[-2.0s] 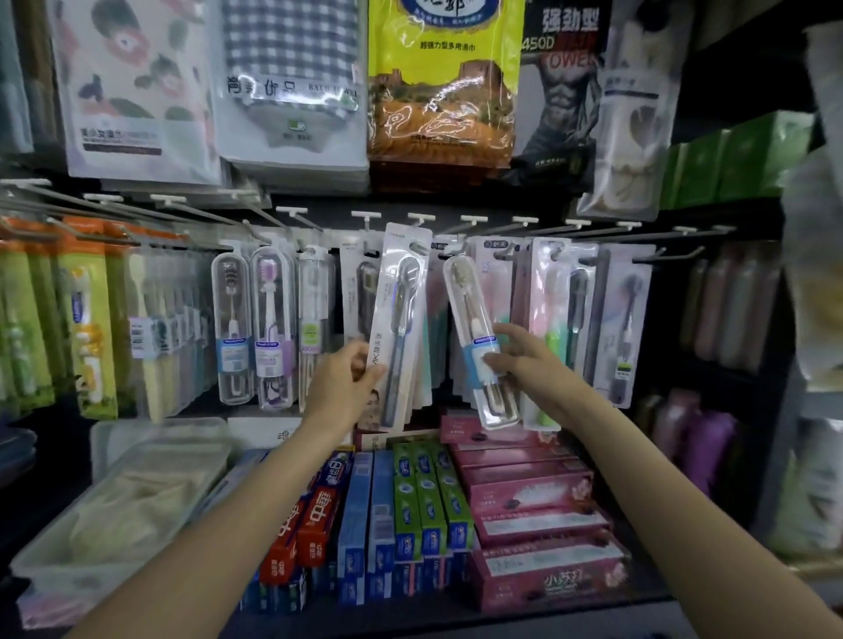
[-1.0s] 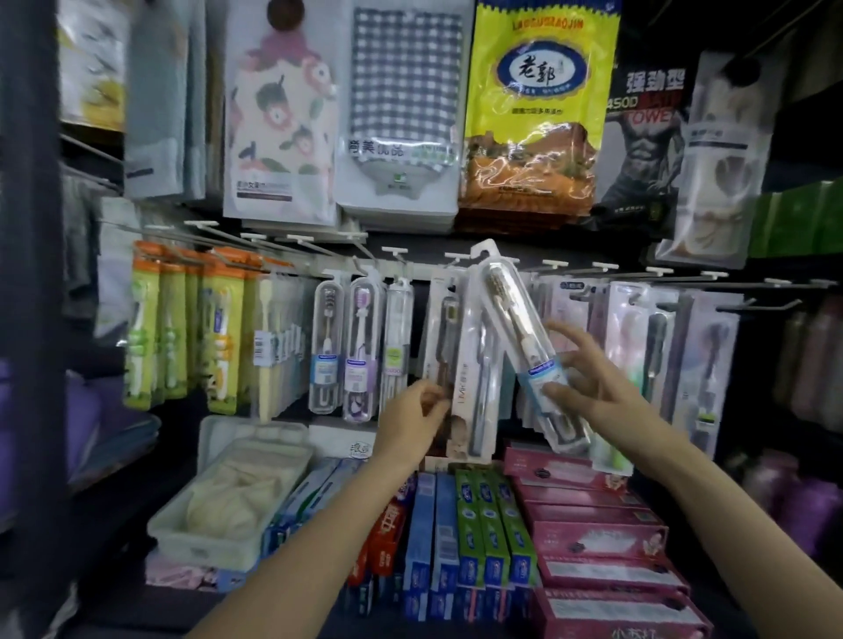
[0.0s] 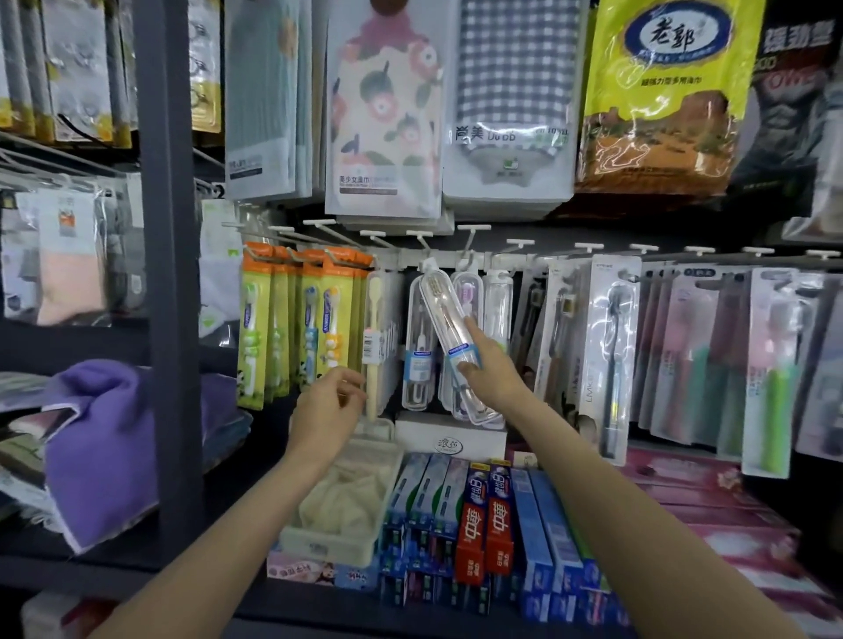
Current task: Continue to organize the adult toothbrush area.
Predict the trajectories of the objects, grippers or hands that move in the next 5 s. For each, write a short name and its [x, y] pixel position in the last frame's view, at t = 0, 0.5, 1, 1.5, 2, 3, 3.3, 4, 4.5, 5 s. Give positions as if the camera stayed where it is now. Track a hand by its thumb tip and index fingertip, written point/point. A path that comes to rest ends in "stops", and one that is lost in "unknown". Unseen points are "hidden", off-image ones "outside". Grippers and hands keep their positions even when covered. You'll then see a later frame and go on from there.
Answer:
toothbrush in clear case with blue label: [456, 345] [426, 342] stops
white pack with gray-blue toothbrush: [611, 360] [611, 360] [609, 359] [573, 341] [576, 339] [607, 356] [631, 350] [631, 353] [631, 352] [641, 364]
left hand: [353, 395]/[364, 383] [380, 390]/[393, 381] [572, 378]/[566, 370] [562, 367]/[553, 351] [568, 373]/[552, 354] [566, 381]/[564, 362] [556, 383]/[549, 360] [547, 385]/[542, 364] [529, 344]/[536, 334] [584, 345]/[585, 337]
right hand: [462, 359]/[466, 311] [475, 361]/[472, 317] [606, 405]/[615, 394] [609, 409]/[617, 400] [589, 404]/[608, 385] [583, 362]/[622, 332] [611, 368]/[642, 363] [611, 373]/[639, 364] [614, 371]/[639, 367] [638, 372]/[638, 358]

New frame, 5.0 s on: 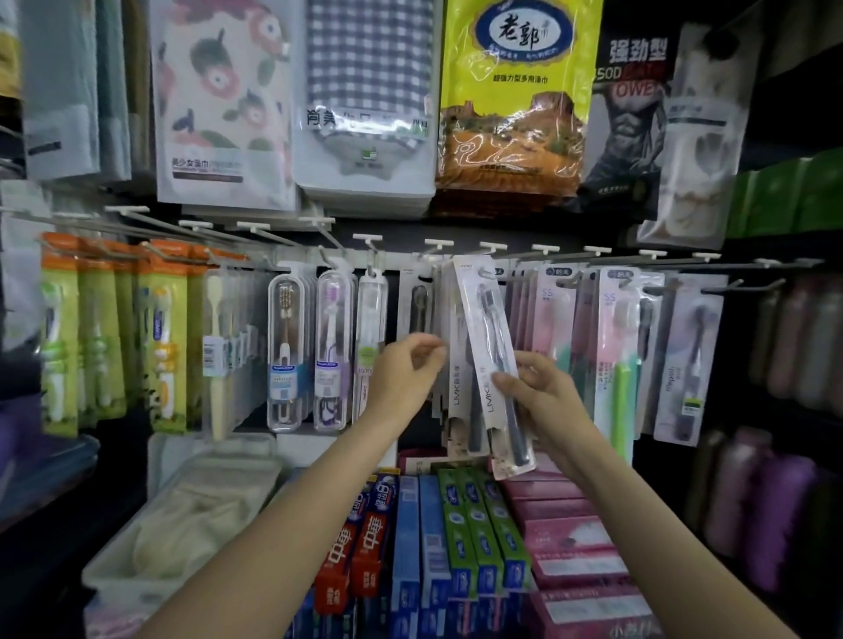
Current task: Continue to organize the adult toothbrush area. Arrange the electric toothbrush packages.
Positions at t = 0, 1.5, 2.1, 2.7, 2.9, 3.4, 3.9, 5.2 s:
white pack with gray-blue toothbrush: [494, 365] [436, 348] [456, 350] [449, 342] [447, 343] [448, 346] [452, 348] [479, 360]
pink and teal toothbrush pack: hidden hidden [479, 360] [462, 357] [471, 356] [498, 353] [526, 404] [637, 434]
left hand: [442, 346]/[447, 338] [425, 331]/[421, 318] [426, 347]/[429, 365] [418, 338]/[409, 354] [418, 339]/[410, 354] [419, 338]/[415, 354] [424, 342]/[418, 358] [450, 361]/[448, 374]
right hand: [492, 373]/[494, 359] [480, 396]/[498, 368] [430, 435]/[412, 393] [447, 396]/[476, 370] [460, 393]/[481, 370] [500, 393]/[510, 375] [526, 411]/[519, 378] [640, 459]/[660, 429]

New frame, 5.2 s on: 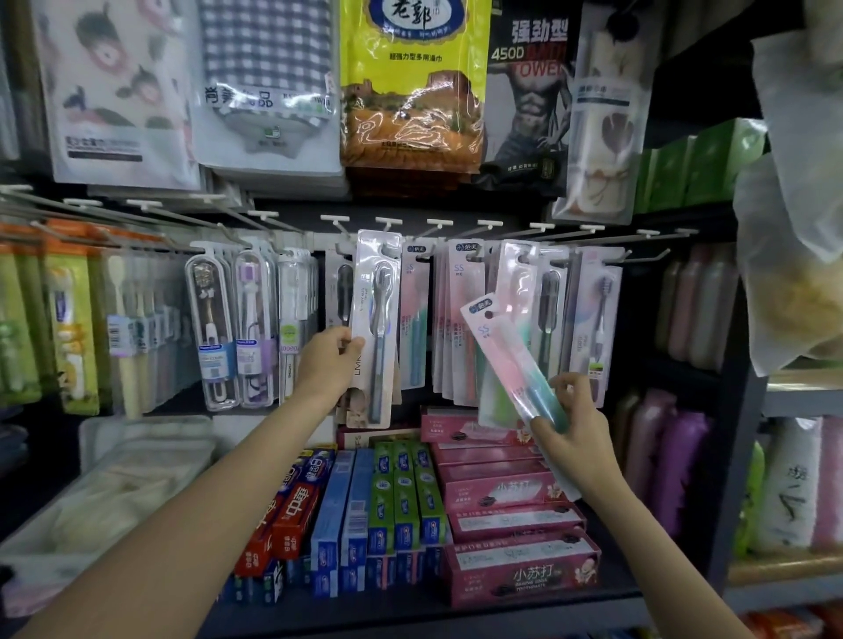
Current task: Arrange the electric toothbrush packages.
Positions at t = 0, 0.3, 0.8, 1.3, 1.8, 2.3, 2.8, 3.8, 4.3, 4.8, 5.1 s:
pink and teal toothbrush pack: [520, 393] [478, 361] [387, 349] [360, 347] [369, 344] [360, 346] [363, 355] [372, 369] [377, 373] [408, 401] [467, 385]
pink and teal toothbrush pack: [415, 316] [415, 316] [415, 316] [415, 309] [437, 324] [440, 320] [432, 321] [443, 329] [445, 350] [451, 365] [487, 386]
left hand: [360, 334]/[358, 346] [352, 331]/[349, 348] [384, 326]/[383, 330] [357, 327]/[339, 341] [365, 326]/[350, 340] [356, 323]/[345, 334] [360, 324]/[344, 339] [369, 340]/[360, 363] [374, 346]/[365, 367] [406, 373]/[403, 392] [459, 360]/[464, 365]
right hand: [530, 417]/[547, 388] [495, 405]/[507, 374] [399, 377]/[405, 348] [408, 341]/[429, 328] [446, 364]/[457, 329] [457, 370]/[469, 338] [438, 376]/[444, 361] [475, 371]/[470, 333] [473, 405]/[472, 377] [471, 441]/[477, 419] [494, 457]/[496, 433]

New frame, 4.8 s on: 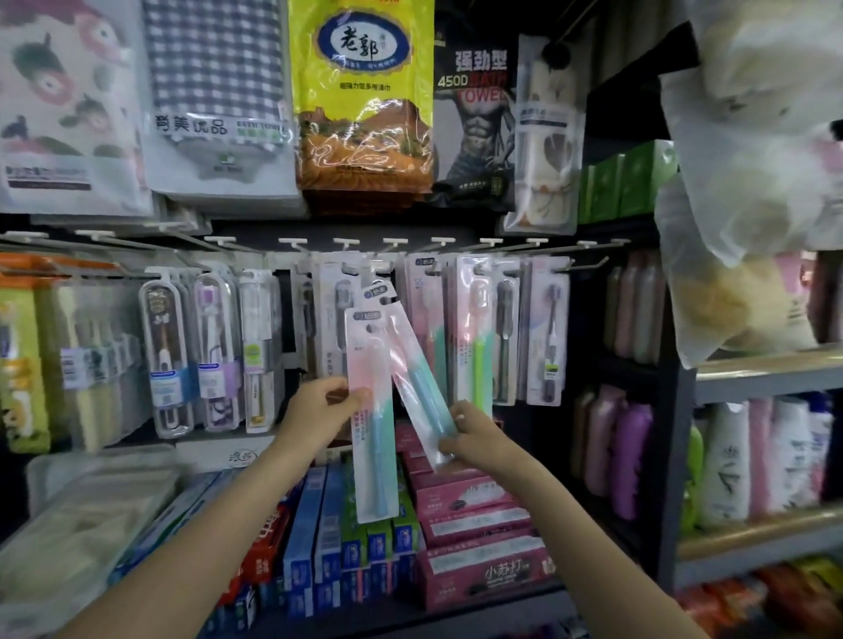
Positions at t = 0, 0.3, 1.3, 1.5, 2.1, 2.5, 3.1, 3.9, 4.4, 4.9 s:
pink and teal toothbrush pack: [371, 414] [423, 395] [447, 377] [435, 375] [436, 380] [419, 401] [193, 430] [273, 380] [277, 378] [261, 387]
pink and teal toothbrush pack: [414, 375] [448, 394] [470, 391] [457, 394] [455, 403] [440, 423] [212, 455] [289, 400] [295, 389] [278, 402]
white pack with black toothbrush: [506, 329] [506, 329] [514, 328] [506, 332] [561, 339] [561, 363] [425, 386] [390, 334] [381, 332] [376, 331]
left hand: [369, 387]/[368, 405] [420, 371]/[424, 376] [451, 345]/[456, 340] [440, 345]/[440, 339] [441, 350]/[438, 341] [421, 373]/[420, 365] [200, 392]/[195, 388] [283, 346]/[279, 340] [289, 349]/[289, 341] [270, 362]/[270, 354]
right hand: [437, 448]/[441, 426] [459, 461]/[459, 438] [504, 349]/[521, 337] [503, 356]/[502, 340] [588, 332]/[569, 327] [574, 384]/[560, 382] [452, 388]/[437, 382] [393, 336]/[401, 317] [381, 379]/[384, 364] [369, 373]/[365, 369]

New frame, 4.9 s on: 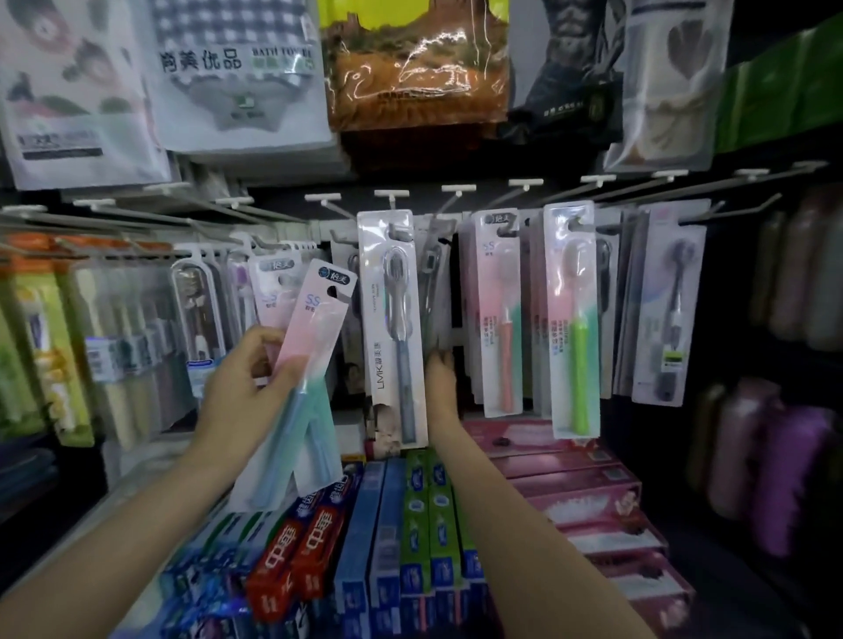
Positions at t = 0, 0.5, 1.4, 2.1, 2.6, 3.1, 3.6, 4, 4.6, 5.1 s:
pink and teal toothbrush pack: [294, 386] [291, 378] [421, 383] [438, 375] [480, 371] [424, 369] [363, 365] [374, 366] [511, 349] [509, 331]
pink and teal toothbrush pack: [310, 408] [309, 400] [442, 414] [458, 402] [505, 401] [453, 399] [390, 395] [405, 396] [544, 382] [533, 366]
white pack with black toothbrush: [436, 310] [433, 316] hidden hidden hidden [476, 300] stops
white pack with black toothbrush: [606, 303] [606, 303] [606, 303] [621, 310] [713, 315] [565, 347] [475, 306] [474, 321] hidden hidden
pack with green toothbrush: [572, 320] [572, 320] [572, 320] [572, 320] [572, 320] [572, 320] [572, 320] [572, 320] [570, 317] [596, 320]
left hand: [304, 353]/[301, 345] [300, 345]/[297, 335] [423, 342]/[426, 337] [441, 338]/[438, 328] [484, 328]/[479, 316] [420, 330]/[413, 323] [366, 324]/[364, 316] [379, 320]/[382, 311] [514, 302]/[511, 297] [517, 287]/[513, 281]
right hand: [429, 360]/[424, 355] [419, 366]/[417, 360] [557, 328]/[557, 304] [643, 329]/[646, 276] [703, 315]/[676, 285] [600, 354]/[584, 307] [498, 310]/[491, 267] [483, 322]/[488, 306] [605, 315]/[590, 319] [634, 347]/[615, 343]

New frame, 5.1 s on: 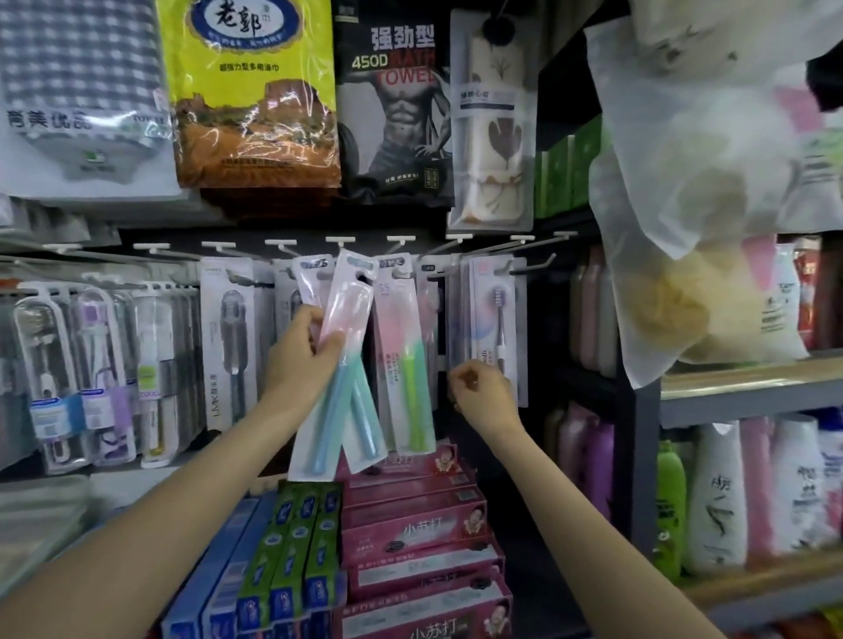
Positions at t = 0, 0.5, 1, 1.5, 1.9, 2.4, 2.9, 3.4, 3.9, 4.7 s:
pink and teal toothbrush pack: [335, 365] [318, 379] [327, 379] [313, 392] [314, 404] [301, 404] [317, 402] [416, 387] [475, 360] hidden
pink and teal toothbrush pack: [356, 395] [333, 406] [344, 412] [329, 422] [347, 436] [324, 438] [340, 437] [413, 398] [348, 379] [478, 374]
pink and teal toothbrush pack: [429, 316] [432, 319] [463, 343] [462, 344] [432, 328] [432, 328] [432, 328] hidden hidden hidden
pack with green toothbrush: [404, 356] [404, 356] [404, 356] [404, 356] [404, 356] [390, 348] [382, 351] [395, 352] [411, 354] [411, 354]
left hand: [342, 327]/[339, 321] [331, 343]/[330, 337] [338, 346]/[335, 338] [325, 358]/[320, 349] [317, 362]/[316, 357] [311, 362]/[311, 358] [329, 365]/[329, 360] [403, 363]/[409, 354] [345, 361]/[359, 356] [410, 348]/[410, 343]
right hand: [459, 377]/[449, 374] [414, 347]/[426, 341] [464, 366]/[470, 342] [466, 376]/[476, 353] [431, 368]/[435, 353] [391, 373]/[412, 356] [387, 387]/[398, 384] [425, 337]/[423, 323] [438, 302]/[452, 272] [463, 307]/[461, 313]

